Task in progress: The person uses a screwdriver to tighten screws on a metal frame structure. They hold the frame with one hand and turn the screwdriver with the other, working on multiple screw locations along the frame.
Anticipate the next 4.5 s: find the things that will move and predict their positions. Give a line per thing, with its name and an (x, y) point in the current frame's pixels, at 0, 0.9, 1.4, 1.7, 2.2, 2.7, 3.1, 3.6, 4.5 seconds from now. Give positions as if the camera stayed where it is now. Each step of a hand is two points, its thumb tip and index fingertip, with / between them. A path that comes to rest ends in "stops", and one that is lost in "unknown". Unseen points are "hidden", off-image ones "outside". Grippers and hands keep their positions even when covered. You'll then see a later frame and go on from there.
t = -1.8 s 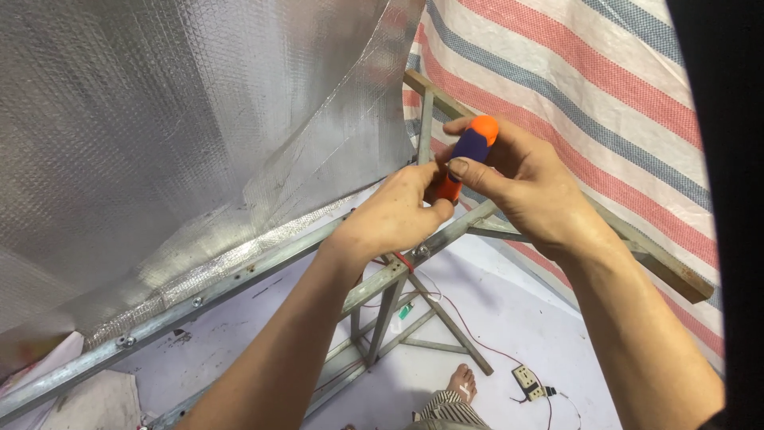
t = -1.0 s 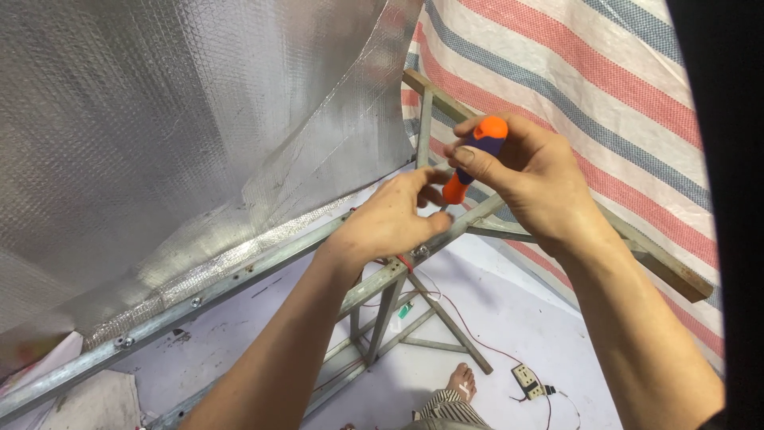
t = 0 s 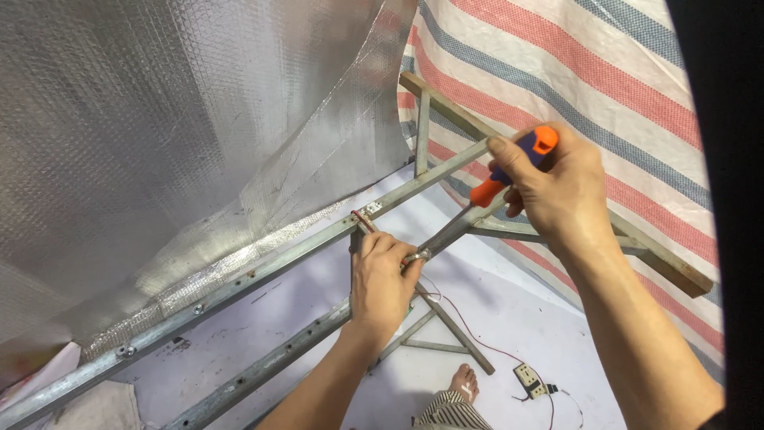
orange and blue screwdriver: (487, 191) (549, 263) (547, 279) (541, 279) (532, 280) (525, 284) (523, 284) (521, 281) (512, 284)
left hand: (418, 264)/(415, 254) (419, 264)/(416, 250) (412, 251)/(407, 246) (415, 248)/(412, 244) (410, 255)/(409, 241) (415, 252)/(405, 235) (420, 252)/(405, 233) (421, 255)/(401, 238) (420, 257)/(402, 241)
right hand: (492, 144)/(510, 152) (595, 243)/(587, 254) (595, 258)/(585, 269) (592, 261)/(582, 268) (582, 257)/(577, 270) (575, 262)/(571, 274) (572, 263)/(569, 273) (569, 259)/(564, 270) (555, 259)/(553, 271)

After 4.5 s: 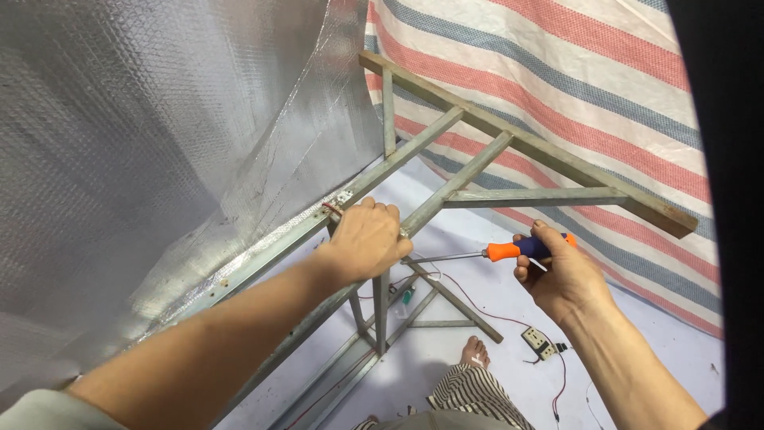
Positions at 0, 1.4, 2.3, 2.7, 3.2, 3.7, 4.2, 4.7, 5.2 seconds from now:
orange and blue screwdriver: (500, 252) (498, 255) (499, 259) (502, 260) (508, 209) (415, 146) (471, 130) (454, 154) (448, 156)
left hand: (405, 238)/(386, 225) (400, 235)/(380, 222) (387, 236)/(387, 235) (390, 239)/(388, 228) (471, 240)/(458, 189) (409, 178)/(431, 174) (392, 202)/(390, 159) (397, 238)/(389, 221) (393, 239)/(393, 223)
right hand: (539, 220)/(539, 233) (536, 228)/(543, 243) (537, 232)/(541, 246) (539, 233)/(544, 250) (539, 155)/(531, 180) (449, 100)/(427, 68) (484, 99)/(480, 82) (464, 135)/(471, 118) (454, 137)/(459, 118)

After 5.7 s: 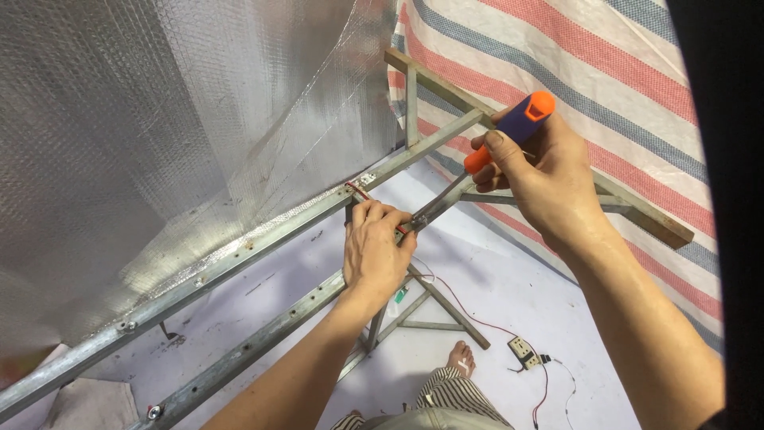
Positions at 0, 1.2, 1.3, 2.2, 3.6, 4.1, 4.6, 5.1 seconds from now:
orange and blue screwdriver: (481, 156) (483, 154) (483, 154) (448, 157) (475, 148) (470, 151) stops
right hand: (490, 141)/(496, 125) (494, 136)/(501, 120) (494, 136)/(499, 124) (429, 138)/(454, 116) (467, 108)/(500, 114) (460, 118)/(485, 109) (481, 103)/(487, 68) (491, 115)/(484, 79)

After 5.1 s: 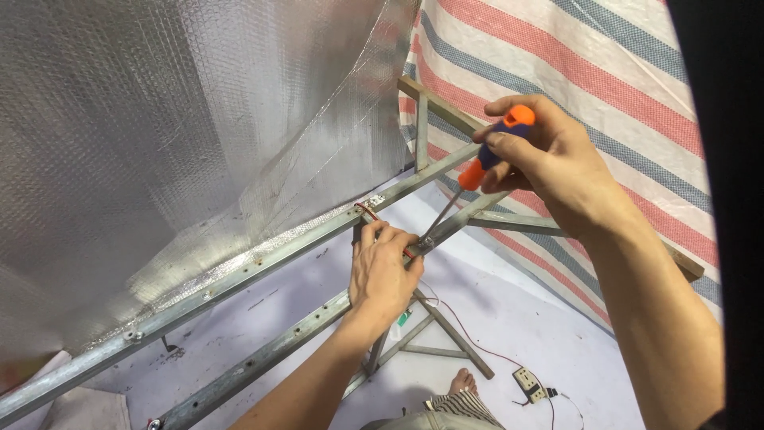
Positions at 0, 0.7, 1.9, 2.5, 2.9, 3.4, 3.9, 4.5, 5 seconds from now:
orange and blue screwdriver: (474, 174) (475, 178) (479, 185) (475, 196) (469, 189) (465, 198) (478, 214) (492, 196) (493, 190)
right hand: (496, 143)/(491, 109) (481, 143)/(507, 137) (486, 165)/(500, 122) (493, 157)/(498, 139) (485, 161)/(496, 125) (470, 170)/(498, 151) (478, 171)/(526, 173) (519, 150)/(544, 154) (499, 154)/(524, 142)

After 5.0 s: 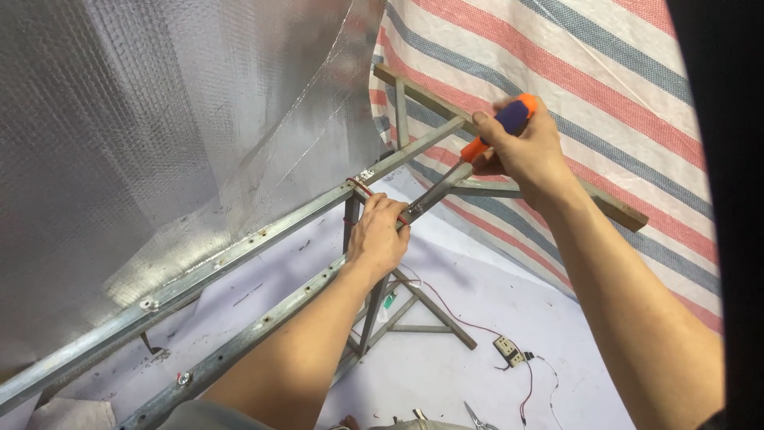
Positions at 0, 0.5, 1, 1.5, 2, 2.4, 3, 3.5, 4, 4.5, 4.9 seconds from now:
right hand: (477, 113)/(498, 105) (483, 107)/(501, 101) (487, 108)/(507, 110) (490, 114)/(497, 109) (478, 114)/(492, 117) (501, 113)/(506, 89) (493, 113)/(498, 89) (481, 112)/(495, 85) (495, 113)/(509, 104) (486, 116)/(498, 104) (487, 120)/(497, 100)

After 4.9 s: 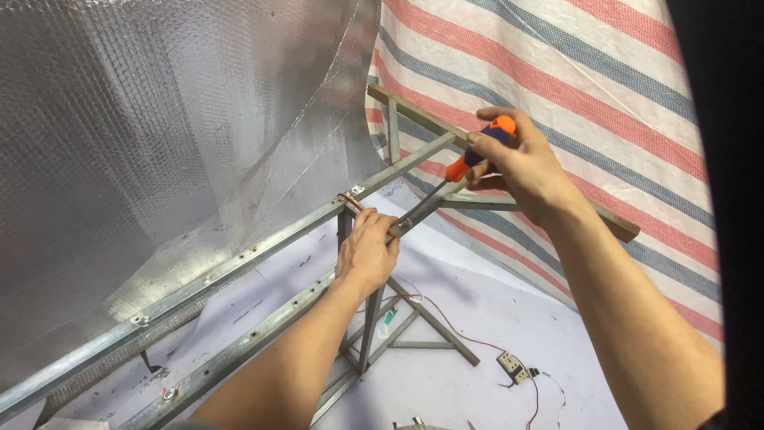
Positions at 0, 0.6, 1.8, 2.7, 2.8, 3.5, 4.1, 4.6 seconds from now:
right hand: (470, 134)/(481, 114) (480, 137)/(483, 118) (478, 137)/(482, 115) (481, 131)/(488, 129) (474, 137)/(483, 115) (476, 128)/(489, 136) (477, 145)/(486, 108) (476, 145)/(485, 116)

